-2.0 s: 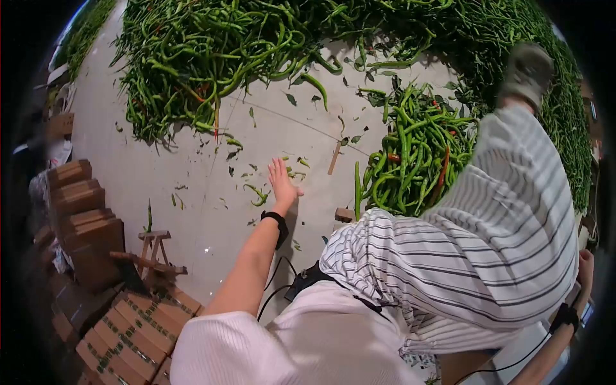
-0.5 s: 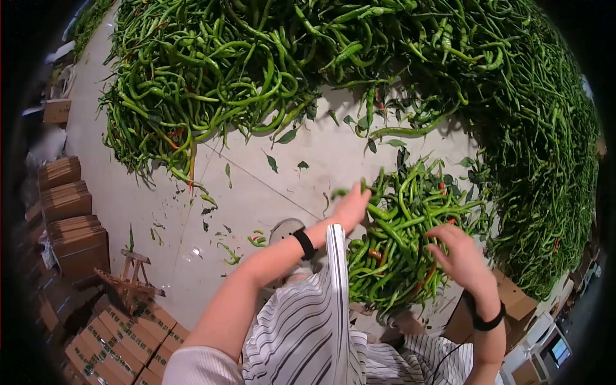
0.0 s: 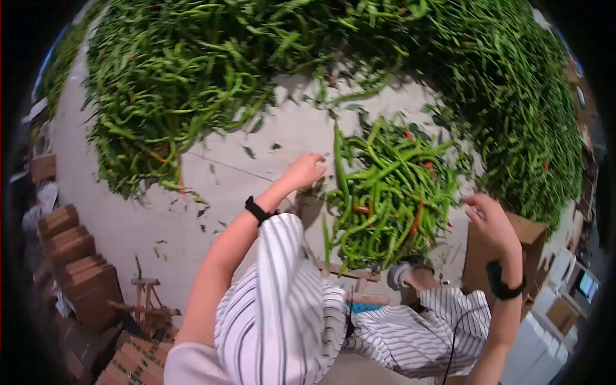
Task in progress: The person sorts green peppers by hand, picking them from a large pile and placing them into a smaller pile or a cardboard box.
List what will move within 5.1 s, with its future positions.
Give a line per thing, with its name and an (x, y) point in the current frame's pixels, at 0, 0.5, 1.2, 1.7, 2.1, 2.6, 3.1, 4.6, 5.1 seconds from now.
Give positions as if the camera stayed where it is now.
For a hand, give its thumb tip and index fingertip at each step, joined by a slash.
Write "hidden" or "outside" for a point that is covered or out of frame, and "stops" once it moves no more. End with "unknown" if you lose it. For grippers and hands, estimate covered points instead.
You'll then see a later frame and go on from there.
slightly curved green pepper: hidden hidden (242, 83) (242, 83) (274, 89) (314, 145) (317, 164) stops
left hand: (320, 168)/(321, 158) (261, 85)/(264, 80) (258, 112)/(252, 110) (318, 169)/(319, 161) (287, 109)/(285, 99) (308, 165)/(307, 162) (290, 78)/(285, 72) (310, 64)/(298, 55) (311, 73)/(298, 62)
right hand: (469, 211)/(468, 201) (437, 213)/(435, 199) (424, 228)/(423, 213) (413, 234)/(413, 219) (396, 234)/(397, 218) (399, 232)/(399, 218) (394, 225)/(395, 211) (386, 221)/(387, 208) (385, 227)/(385, 213)

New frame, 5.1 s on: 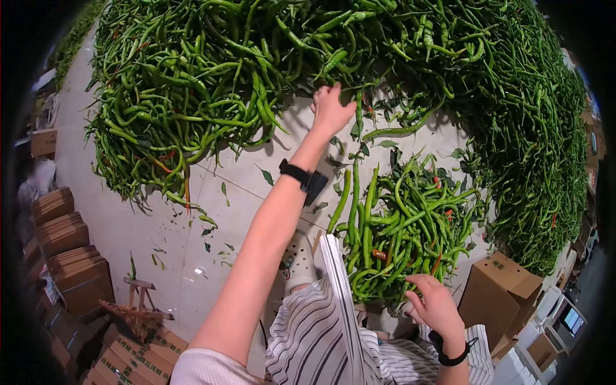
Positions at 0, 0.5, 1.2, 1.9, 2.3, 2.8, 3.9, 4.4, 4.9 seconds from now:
slender green pepper: hidden (338, 89) (351, 193) hidden hidden hidden hidden hidden hidden
bunch of green peppers: hidden hidden hidden hidden (261, 134) (277, 185) (270, 155) (335, 216) (316, 206)
left hand: (354, 105)/(338, 86) (342, 78)/(340, 72) (345, 220)/(349, 201) (296, 137)/(277, 130) (232, 137)/(241, 136) (248, 188)/(255, 181) (263, 186)/(261, 174) (233, 157)/(233, 150) (293, 238)/(294, 226)
right hand: (410, 295)/(412, 281) (408, 293)/(409, 278) (404, 300)/(407, 285) (538, 355)/(545, 350) (495, 370)/(505, 362) (468, 357)/(479, 335) (260, 152)/(262, 151) (323, 198)/(319, 200) (308, 213)/(309, 203)

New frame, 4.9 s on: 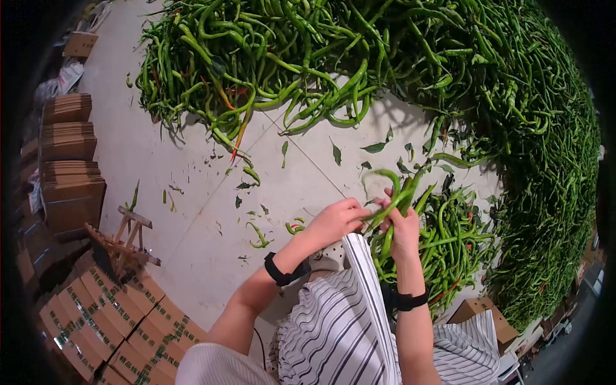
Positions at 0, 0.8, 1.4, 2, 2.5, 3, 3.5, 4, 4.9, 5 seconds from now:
bunch of green peppers: (397, 200) (405, 180) (402, 175) (405, 174) (417, 189) (421, 190) (433, 198) (438, 202) (497, 266) (501, 274)
hooked green pepper: hidden (387, 143) (411, 144) hidden hidden hidden hidden hidden hidden hidden
long wavy green pepper: hidden (354, 140) (361, 156) (406, 168) (384, 199) (386, 207) (396, 216) (400, 220) (419, 241) (421, 243)
handful of green peppers: hidden hidden hidden hidden hidden (357, 103) (362, 100) (347, 129) (411, 205) (428, 205)
left hand: (362, 222)/(367, 212) (369, 186)/(361, 180) (346, 163)/(350, 155) (394, 164)/(398, 159) (349, 129)/(351, 123) (365, 126)/(366, 115) (362, 112)/(367, 114) (331, 118)/(345, 118) (413, 209)/(415, 194) (423, 221)/(427, 200)
right hand: (389, 204)/(388, 195) (399, 159)/(398, 155) (398, 173)/(394, 167) (396, 176)/(393, 176) (419, 183)/(415, 185) (416, 185)/(415, 181) (425, 196)/(424, 193) (429, 203)/(433, 197) (486, 266)/(491, 264) (485, 276)/(491, 274)

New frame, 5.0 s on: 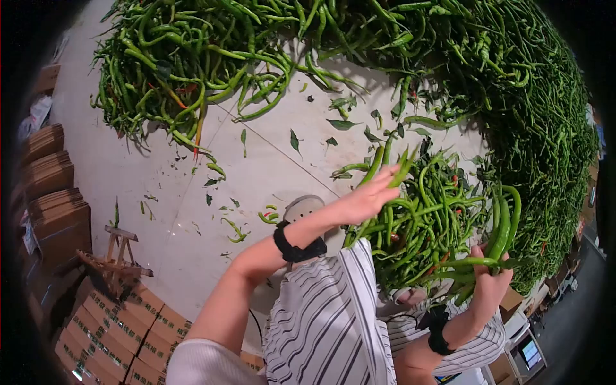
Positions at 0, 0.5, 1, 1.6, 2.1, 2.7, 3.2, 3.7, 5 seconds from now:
bunch of green peppers: (494, 245) (449, 204) (451, 208) (463, 214) (488, 224) (434, 185) (430, 186) (430, 183) (388, 181)
long wavy green pepper: (394, 220) (407, 233) (403, 230) (402, 231) hidden hidden hidden hidden hidden
pair of long green peppers: hidden (323, 72) (335, 71) (340, 113) (382, 174) hidden hidden hidden hidden
small green pepper: hidden hidden hidden hidden hidden hidden (307, 62) (395, 170) hidden
left hand: (396, 192)/(399, 168) (368, 102)/(370, 103) (325, 73)/(328, 63) (327, 84)/(347, 88) (369, 187)/(361, 180) (378, 160)/(378, 154) (327, 86)/(321, 80) (377, 188)/(388, 168) (362, 196)/(366, 186)
right hand: (475, 249)/(482, 245) (442, 206)/(446, 188) (445, 214)/(444, 201) (452, 218)/(455, 202) (471, 233)/(478, 223) (405, 199)/(418, 186) (414, 202)/(419, 184) (410, 199)/(412, 180) (386, 182)/(380, 167)

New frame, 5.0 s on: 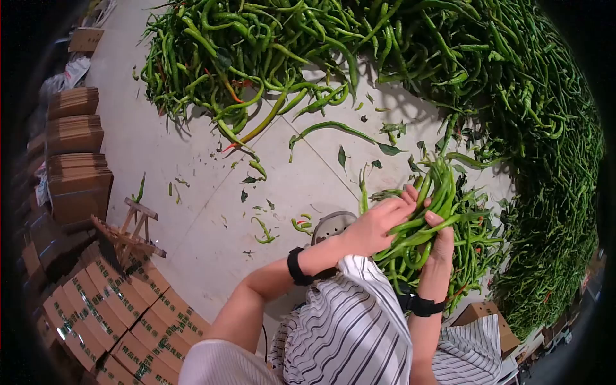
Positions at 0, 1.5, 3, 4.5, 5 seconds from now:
bunch of green peppers: (430, 214) (446, 213) (471, 244) outside outside
left hand: (405, 224)/(411, 215) (334, 44)/(324, 34) (371, 106)/(379, 100) outside/(513, 362) unknown
right hand: (429, 215)/(424, 199) (432, 224)/(441, 206) (461, 259)/(467, 230) unknown

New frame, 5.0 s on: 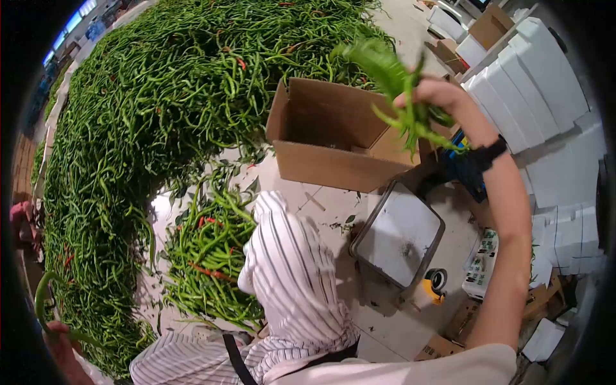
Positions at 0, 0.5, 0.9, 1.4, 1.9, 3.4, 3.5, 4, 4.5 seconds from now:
bunch of green peppers: (399, 91) (343, 140) (318, 137) (318, 137) (318, 137) hidden hidden hidden hidden
curled green pepper: (44, 303) (189, 106) hidden hidden hidden hidden hidden hidden hidden
left hand: (55, 329)/(52, 322) (186, 121)/(183, 117) (294, 102)/(291, 92) (128, 181)/(129, 174) (98, 274)/(97, 270) outside outside outside (140, 379)/(140, 373)
right hand: (399, 100)/(391, 89) (329, 145)/(326, 155) (360, 115)/(363, 114) (348, 145)/(354, 141) (335, 155)/(330, 146) (101, 338)/(101, 322) (102, 335)/(98, 319) (106, 330)/(103, 321) (123, 339)/(119, 334)

